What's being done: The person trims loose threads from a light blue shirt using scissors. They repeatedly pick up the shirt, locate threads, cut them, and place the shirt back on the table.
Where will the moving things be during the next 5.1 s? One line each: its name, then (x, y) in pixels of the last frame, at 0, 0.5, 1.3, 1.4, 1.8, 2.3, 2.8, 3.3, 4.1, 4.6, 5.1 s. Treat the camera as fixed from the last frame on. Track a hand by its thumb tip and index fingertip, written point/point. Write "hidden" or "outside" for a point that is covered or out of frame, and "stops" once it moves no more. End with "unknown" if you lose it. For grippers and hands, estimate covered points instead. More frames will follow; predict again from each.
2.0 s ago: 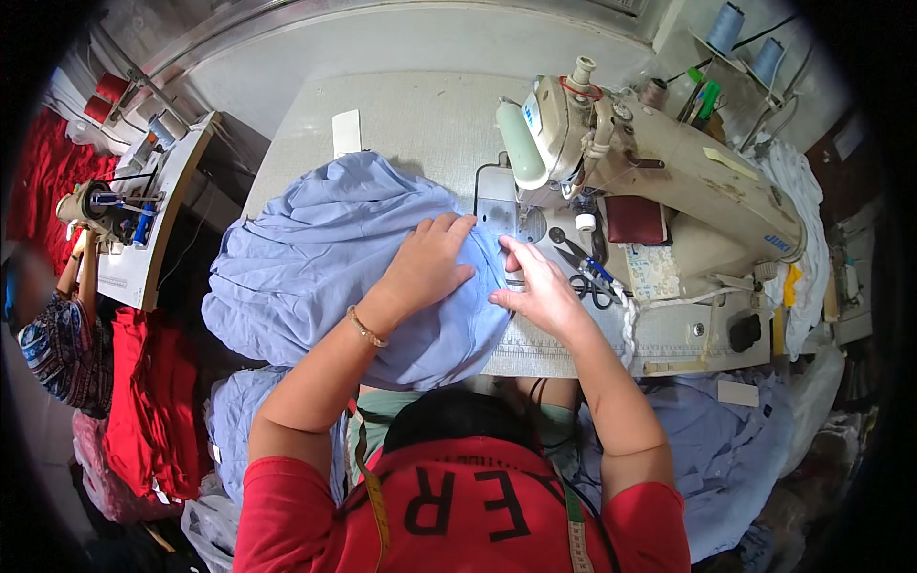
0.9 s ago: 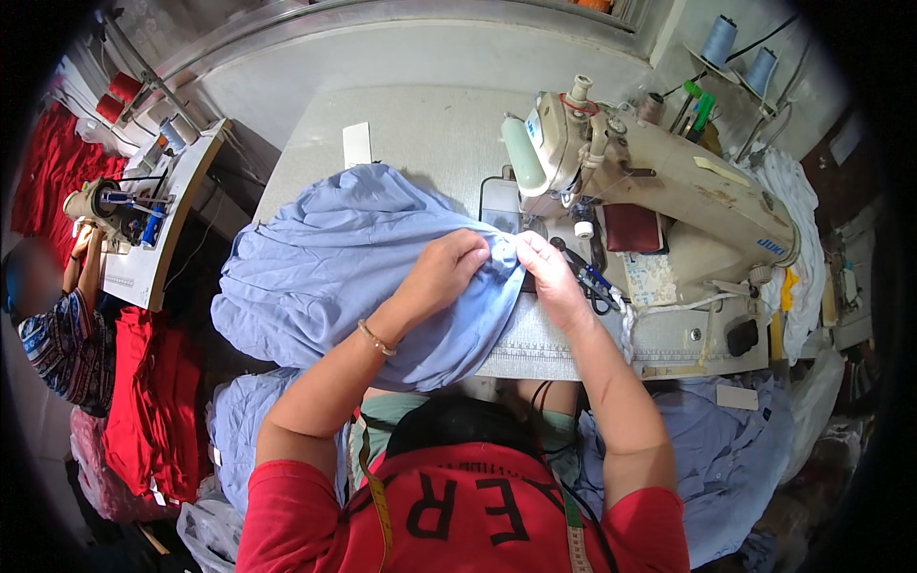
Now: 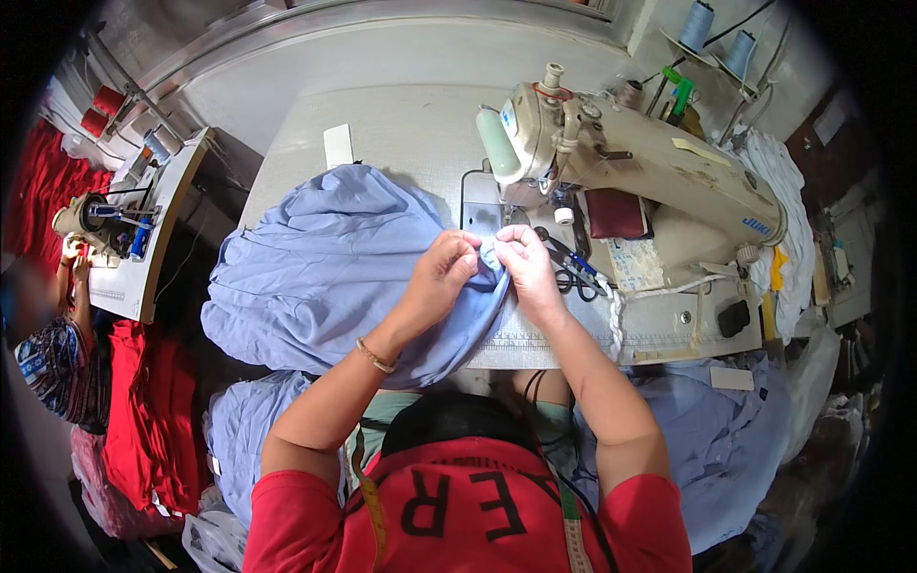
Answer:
light blue shirt: (348, 276) (345, 278) (342, 279) (341, 278) (348, 280) (335, 278) (330, 286) (317, 284) (331, 285) (337, 284) (339, 280)
blue-handled thread snips: (576, 261) (580, 258) (493, 267) (496, 267) (530, 262) (567, 256) (567, 256) (567, 256) (567, 256) (567, 256) (558, 265)
left hand: (473, 259)/(474, 266) (473, 274)/(473, 278) (477, 281)/(474, 281) (477, 283)/(476, 280) (514, 413)/(515, 405) (399, 257)/(407, 240) (370, 322)/(372, 309) (438, 267)/(435, 246) (450, 314)/(447, 294) (443, 320)/(440, 318) (443, 325)/(440, 323)
right hand: (497, 247)/(496, 239) (571, 256)/(562, 236) (491, 281)/(498, 270) (497, 278)/(502, 267) (539, 256)/(546, 244) (428, 366)/(429, 357) (457, 304)/(459, 286) (467, 325)/(445, 310) (478, 369)/(459, 351) (505, 350)/(488, 334) (554, 274)/(548, 261)

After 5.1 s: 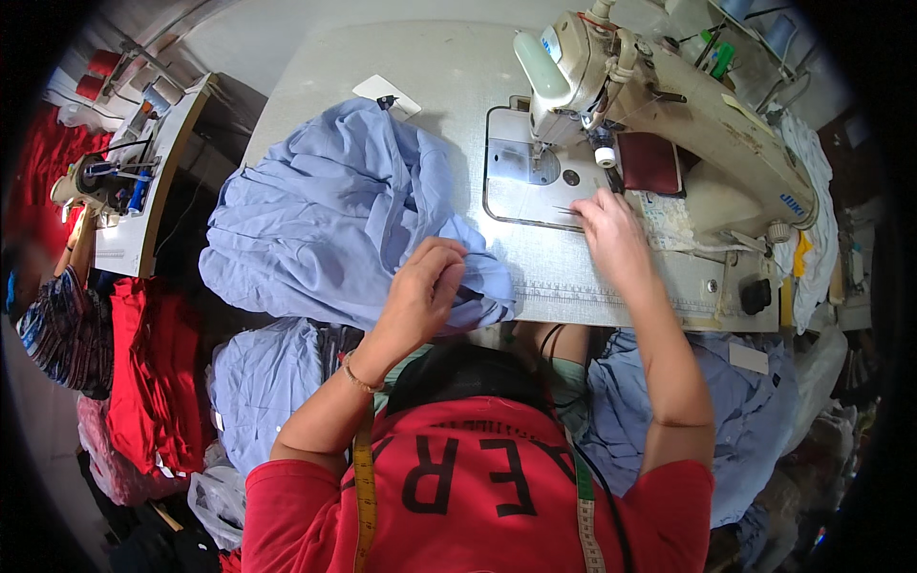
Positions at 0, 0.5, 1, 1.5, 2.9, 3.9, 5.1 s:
light blue shirt: (347, 219) (349, 221) (343, 224) (332, 226) (336, 230) (340, 233) (330, 233)
blue-handled thread snips: (587, 213) (519, 268) (520, 263) (485, 262) (506, 288) (564, 220) (586, 240)
left hand: (460, 270)/(457, 267) (461, 272)/(460, 268) (456, 272)/(455, 271) (456, 278)/(454, 281) (459, 283)/(456, 282) (526, 386)/(524, 384) (449, 307)/(436, 283)
right hand: (582, 223)/(576, 208) (529, 280)/(537, 275) (530, 277)/(538, 262) (473, 277)/(471, 245) (494, 301)/(504, 280) (560, 238)/(569, 232) (495, 253)/(498, 251)

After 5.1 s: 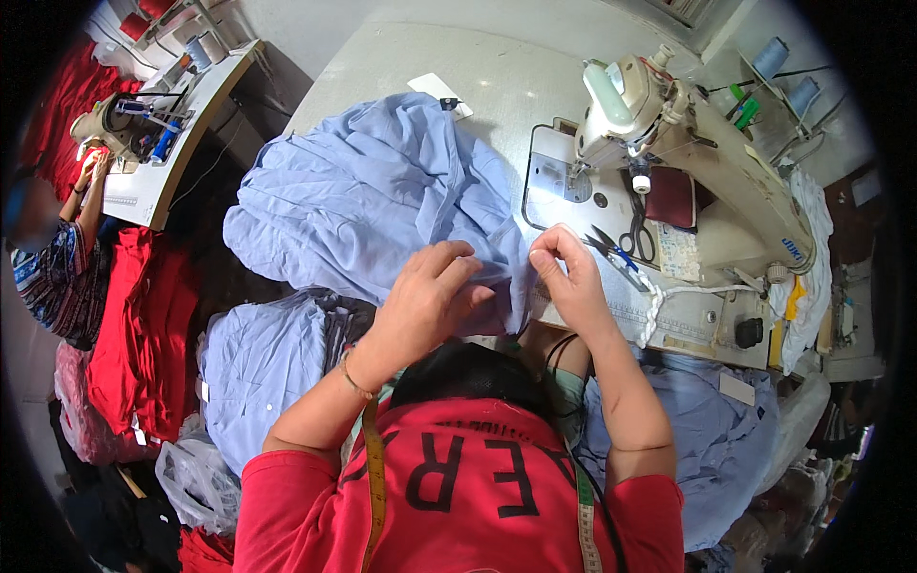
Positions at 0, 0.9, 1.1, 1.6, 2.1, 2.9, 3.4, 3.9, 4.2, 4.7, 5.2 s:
blue-handled thread snips: (615, 252) (615, 252) (615, 252) (615, 252) (615, 252) (615, 252) (604, 242) (570, 280) (524, 284) (574, 267) (609, 255)
left hand: (484, 298)/(476, 273) (507, 298)/(509, 274) (507, 290)/(504, 259) (505, 281)/(503, 266) (473, 264)/(476, 265) (467, 255)/(468, 269) (464, 267)/(468, 286) (464, 272)/(476, 287) (464, 267)/(472, 292) (350, 322)/(347, 320) (399, 300)/(397, 297)
right hand: (533, 254)/(534, 253) (516, 273)/(521, 271) (523, 271)/(530, 271) (534, 270)/(539, 262) (520, 299)/(524, 283) (523, 300)/(528, 284) (605, 249)/(601, 232) (555, 286)/(555, 267) (513, 296)/(516, 275) (563, 259)/(567, 234) (543, 279)/(533, 262)

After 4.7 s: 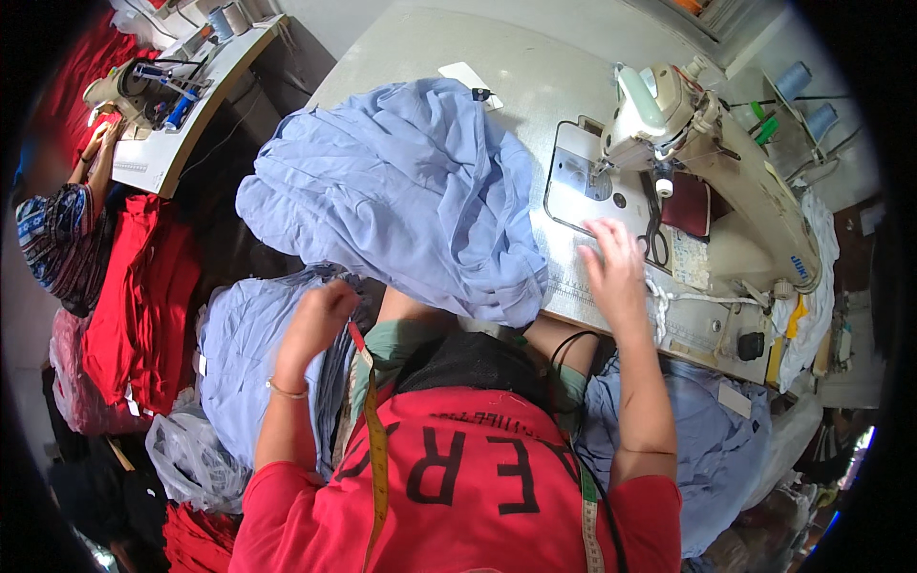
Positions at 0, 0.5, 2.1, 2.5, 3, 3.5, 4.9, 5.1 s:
light blue shirt: (398, 198) (405, 194) (362, 170) (441, 257) (442, 244) (442, 248) (434, 241) (431, 230)
blue-handled thread snips: (594, 264) (626, 256) stops
left hand: (360, 302)/(357, 300) (415, 282)/(412, 280) unknown
right hand: (580, 254)/(585, 230) (559, 272)/(551, 255) unknown

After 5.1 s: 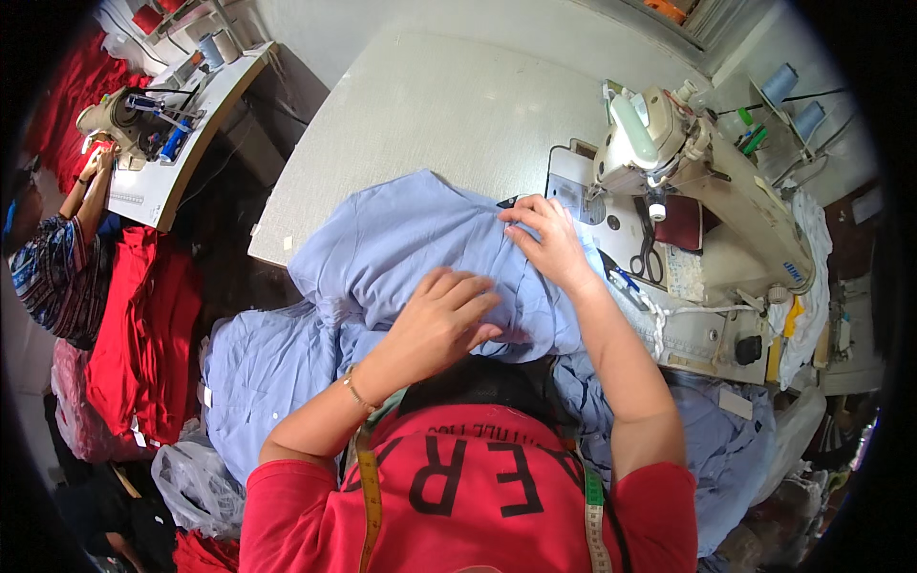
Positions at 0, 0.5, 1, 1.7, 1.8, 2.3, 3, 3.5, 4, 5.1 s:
light blue shirt: (430, 261) (434, 265) (431, 261) (433, 266) (436, 267) (447, 275) (454, 282) (452, 293) (450, 326) (181, 454)
left hand: (491, 336)/(497, 298) (495, 363)/(500, 323) (497, 353)/(498, 322) (460, 331)/(460, 302) (459, 330)/(461, 302) (458, 324)/(459, 302) (469, 292)/(476, 250) (379, 302)/(382, 287) (372, 271)/(380, 256) (63, 432)/(61, 407)

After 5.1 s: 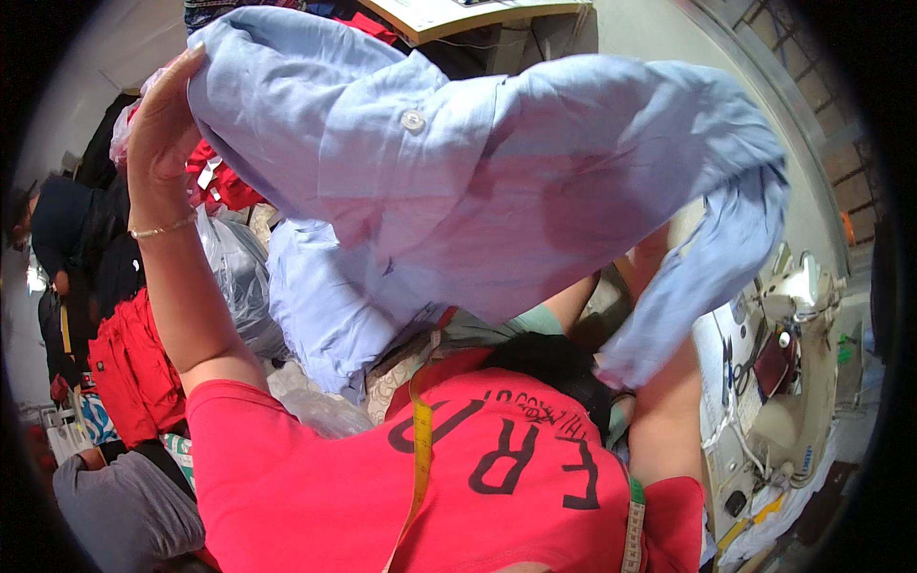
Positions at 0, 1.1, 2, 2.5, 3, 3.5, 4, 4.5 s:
light blue shirt: (480, 179) (373, 248) hidden hidden (470, 260) stops
light blue shirt: hidden hidden (684, 567) (717, 542) (713, 172) (705, 245) (702, 244) (712, 236)
left hand: (184, 61)/(209, 43) (304, 376)/(304, 367) outside (647, 506)/(668, 518) (731, 125)/(752, 107) (578, 154)/(608, 164) (655, 206)/(670, 196) (695, 159)/(685, 158)
right hand: (628, 213)/(605, 213) (516, 228)/(509, 216) outside (665, 542)/(684, 536) (811, 299)/(795, 291) (704, 365)/(710, 355) (699, 337)/(714, 310) (734, 341)/(745, 318)

